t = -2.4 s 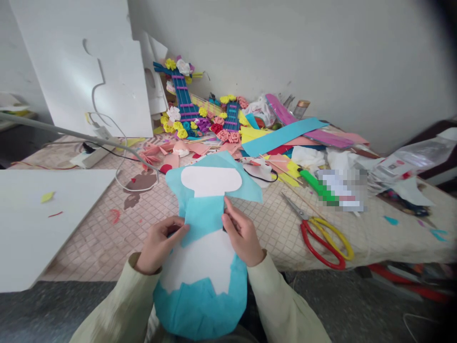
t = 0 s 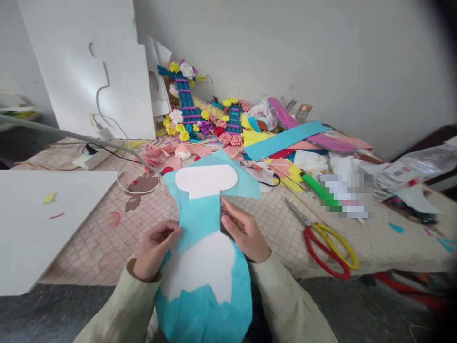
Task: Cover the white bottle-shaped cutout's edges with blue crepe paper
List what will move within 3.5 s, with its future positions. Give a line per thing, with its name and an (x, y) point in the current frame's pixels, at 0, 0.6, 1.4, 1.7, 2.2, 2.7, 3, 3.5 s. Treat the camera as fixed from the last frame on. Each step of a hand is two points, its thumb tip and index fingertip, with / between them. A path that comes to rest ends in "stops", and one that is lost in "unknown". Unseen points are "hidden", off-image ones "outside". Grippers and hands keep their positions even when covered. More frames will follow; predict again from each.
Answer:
right hand: (224, 220)/(220, 200) (224, 218)/(220, 199) (224, 200)/(222, 205) (221, 199)/(224, 203) (220, 198)/(224, 200) stops

